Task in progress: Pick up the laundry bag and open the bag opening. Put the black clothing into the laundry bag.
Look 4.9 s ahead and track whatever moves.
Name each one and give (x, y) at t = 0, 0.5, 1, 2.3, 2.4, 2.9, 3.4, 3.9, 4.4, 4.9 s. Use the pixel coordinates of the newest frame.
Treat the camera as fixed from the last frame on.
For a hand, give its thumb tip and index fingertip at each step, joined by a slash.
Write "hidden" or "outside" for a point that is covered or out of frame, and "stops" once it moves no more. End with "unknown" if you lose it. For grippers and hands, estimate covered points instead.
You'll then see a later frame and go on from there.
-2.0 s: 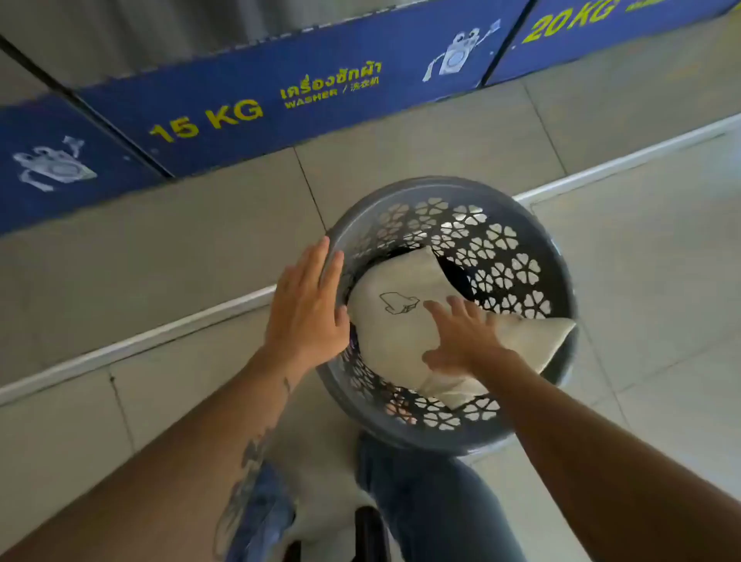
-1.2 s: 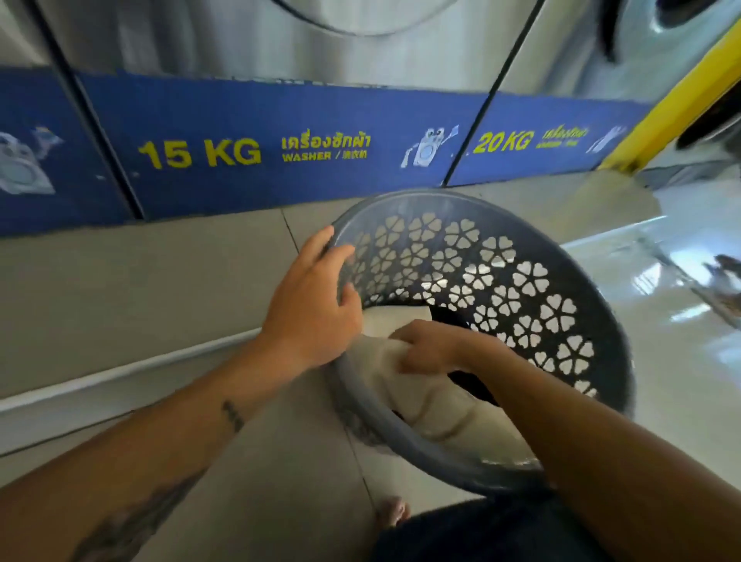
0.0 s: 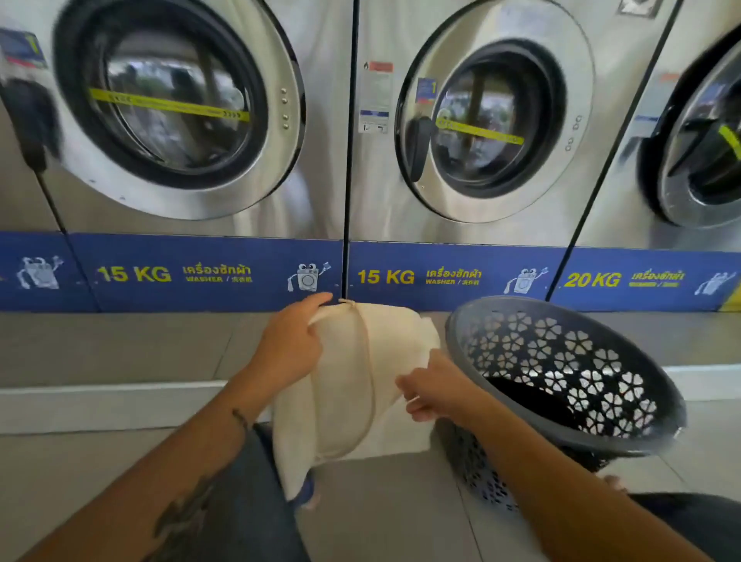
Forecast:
cream mesh laundry bag: (350, 382) (360, 397) (423, 362) (429, 368) (429, 368) (413, 385) (415, 378) (420, 381) (414, 373) (412, 379)
black clothing: (533, 400) (533, 400) (533, 400) (515, 417) (517, 397) (455, 361) (445, 367) (449, 348) (461, 386) (452, 361)
left hand: (306, 329)/(328, 292) (386, 336)/(394, 302) (407, 312)/(430, 301) (440, 310)/(453, 305) (438, 310)/(451, 305) (421, 302)/(432, 300) (430, 302)/(439, 301) (431, 303)/(441, 303) (427, 300)/(438, 299) (434, 305)/(446, 304)
right hand: (397, 385)/(409, 372) (403, 387)/(404, 360) (479, 336)/(461, 312) (512, 382)/(496, 376) (519, 363)/(502, 355) (448, 374)/(434, 343) (461, 366)/(453, 325) (466, 350)/(476, 322) (471, 375)/(471, 339) (467, 342)/(474, 325)

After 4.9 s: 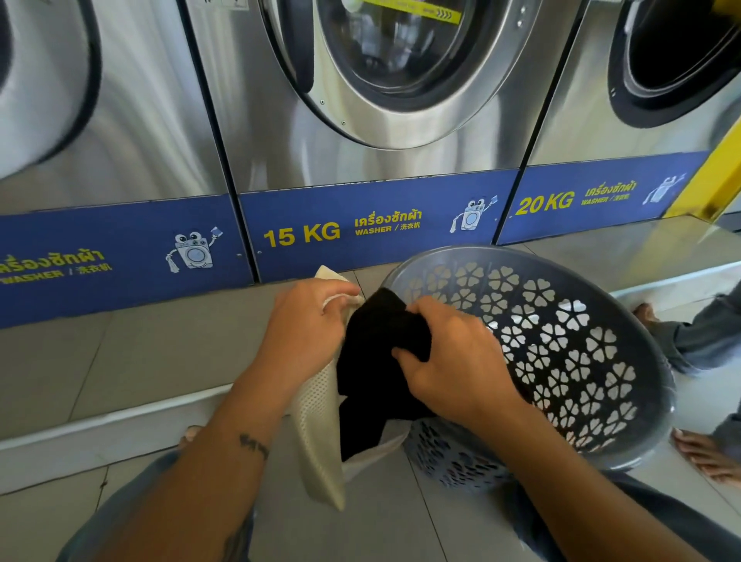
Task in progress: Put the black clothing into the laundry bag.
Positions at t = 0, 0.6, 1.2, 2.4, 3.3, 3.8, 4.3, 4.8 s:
cream mesh laundry bag: (318, 417) (320, 424) (318, 426) (311, 432) outside outside outside outside
black clothing: (380, 369) (384, 387) (380, 395) (376, 398) (323, 498) (305, 512) (277, 527) (304, 509)
left hand: (342, 294)/(362, 289) (337, 297)/(356, 290) (335, 297)/(354, 292) (333, 311)/(352, 305) (243, 442)/(264, 430) (241, 449)/(259, 432) (221, 458)/(248, 441) (223, 440)/(249, 426)
right hand: (395, 349)/(404, 318) (392, 397)/(402, 343) (380, 404)/(378, 320) (399, 396)/(388, 359) outside/(282, 547) (324, 531)/(320, 455) outside/(256, 541) (317, 551)/(305, 506)

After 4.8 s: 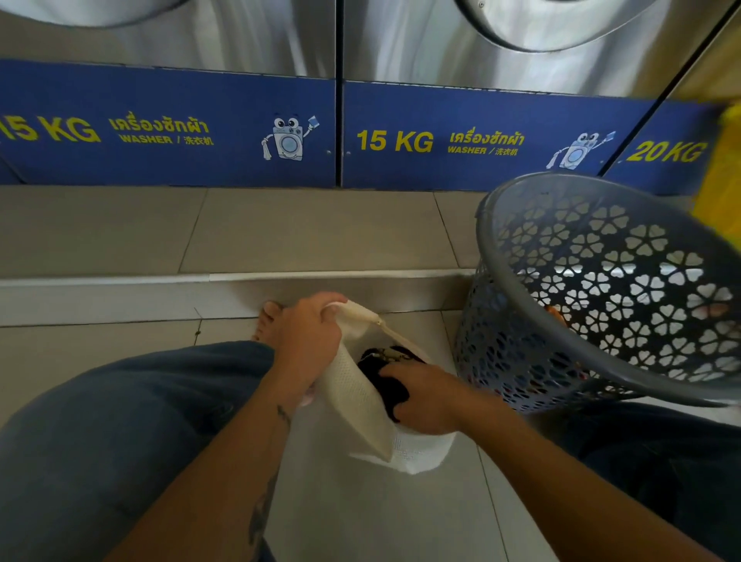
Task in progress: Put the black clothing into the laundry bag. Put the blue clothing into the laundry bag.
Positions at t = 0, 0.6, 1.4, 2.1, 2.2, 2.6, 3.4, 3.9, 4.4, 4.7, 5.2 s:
cream mesh laundry bag: (368, 411) (388, 429) (414, 432) (433, 389) (437, 385) (438, 373) (437, 378) (446, 373) (465, 342) (486, 351) (453, 331)
black clothing: (388, 377) (399, 388) (427, 395) (447, 356) (452, 354) (453, 348) (455, 350) (478, 341) hidden hidden hidden
blue clothing: hidden hidden hidden hidden (557, 310) (537, 334) (534, 317) (549, 273) (529, 298) (514, 304) (508, 275)
left hand: (332, 301)/(354, 296) (364, 365)/(398, 346) (381, 388)/(416, 348) (395, 318)/(421, 283) (409, 304)/(426, 277) (422, 304)/(434, 280) (421, 306)/(437, 281) (433, 286)/(464, 248) (460, 258)/(495, 219) (467, 254)/(489, 214) (446, 242)/(475, 198)
right hand: (397, 410)/(383, 377) (409, 418)/(403, 374) (446, 423)/(440, 363) (510, 266)/(495, 226) (538, 251)/(524, 217) (506, 327)/(499, 280) (515, 302)/(510, 295) (562, 283)/(564, 268) (557, 295)/(547, 237) (533, 292)/(524, 299) (496, 287)/(468, 275)

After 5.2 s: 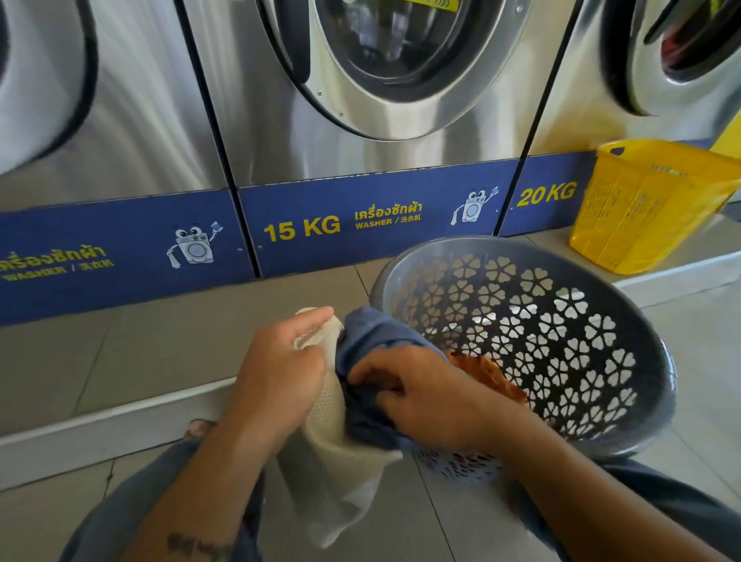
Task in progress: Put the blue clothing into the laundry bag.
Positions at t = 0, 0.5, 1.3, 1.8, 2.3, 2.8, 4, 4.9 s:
cream mesh laundry bag: (330, 452) (353, 458) (308, 463) (332, 469) (297, 482) (327, 479) (275, 537) (294, 528)
blue clothing: (380, 373) (403, 387) (381, 390) (367, 374) (369, 422) (353, 394) (306, 458) (292, 467)
left hand: (309, 355)/(335, 302) (314, 362)/(343, 309) (286, 361)/(315, 304) (302, 359)/(335, 311) (296, 366)/(338, 327) (298, 370)/(341, 324) (248, 498)/(276, 442) (240, 483)/(270, 438)
right hand: (373, 387)/(345, 378) (404, 391)/(400, 365) (401, 359)/(406, 298) (355, 390)/(343, 359) (388, 399)/(374, 334) (340, 442)/(324, 439) (328, 503)/(301, 486) (312, 435)/(296, 434)

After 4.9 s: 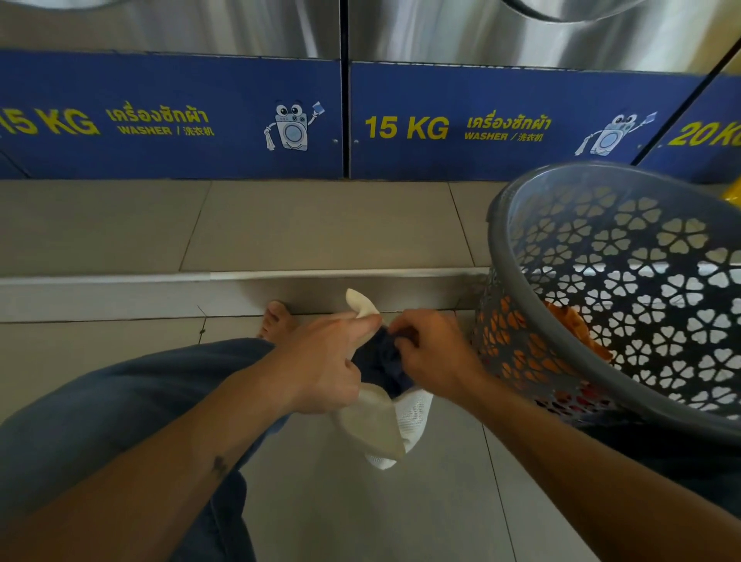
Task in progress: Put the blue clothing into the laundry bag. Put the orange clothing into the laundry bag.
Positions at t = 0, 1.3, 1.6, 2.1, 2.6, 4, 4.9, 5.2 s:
cream mesh laundry bag: (384, 415) (465, 399) (476, 382) (472, 371) (461, 376) (428, 394) (415, 403) (404, 400)
blue clothing: (382, 363) (490, 367) (493, 353) (492, 334) (485, 340) (431, 342) (398, 342) (390, 339)
orange clothing: (562, 334) (562, 334) (556, 339) (550, 343) (544, 347) (506, 311) (464, 297) (478, 338)
left hand: (347, 363)/(374, 330) (450, 318)/(460, 290) (466, 310)/(474, 282) (471, 300)/(484, 252) (463, 308)/(485, 267) (411, 323)/(431, 278) (379, 320)/(400, 274) (374, 321)/(392, 271)
right hand: (404, 340)/(388, 335) (618, 276)/(596, 230) (572, 324)/(551, 282) unknown

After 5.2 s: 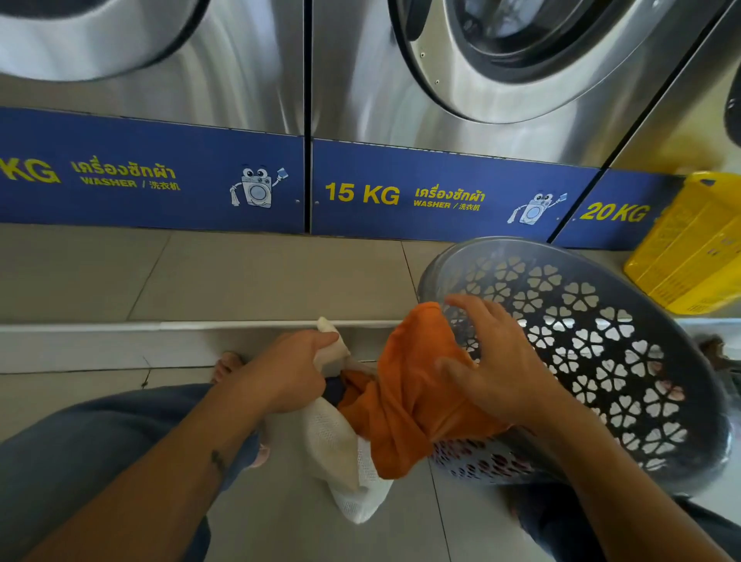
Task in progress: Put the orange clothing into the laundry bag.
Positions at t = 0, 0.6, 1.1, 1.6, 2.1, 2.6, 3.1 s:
cream mesh laundry bag: (345, 452) (346, 453) (326, 449) (325, 458) (302, 452) (282, 451) (290, 457)
blue clothing: (333, 390) (331, 390) (315, 393) hidden hidden hidden hidden
orange clothing: (415, 388) (385, 379) (386, 407) (356, 390) (334, 438) (314, 424) (337, 433)
left hand: (318, 373)/(339, 325) (318, 371)/(336, 339) (297, 382)/(316, 331) (305, 373)/(326, 353) (289, 382)/(326, 342) (282, 391)/(307, 331) (285, 403)/(318, 345)
right hand: (435, 361)/(443, 301) (407, 355)/(399, 325) (411, 382)/(415, 346) (363, 369)/(359, 309) (309, 411)/(304, 411) (293, 438)/(287, 396) (298, 462)/(298, 410)

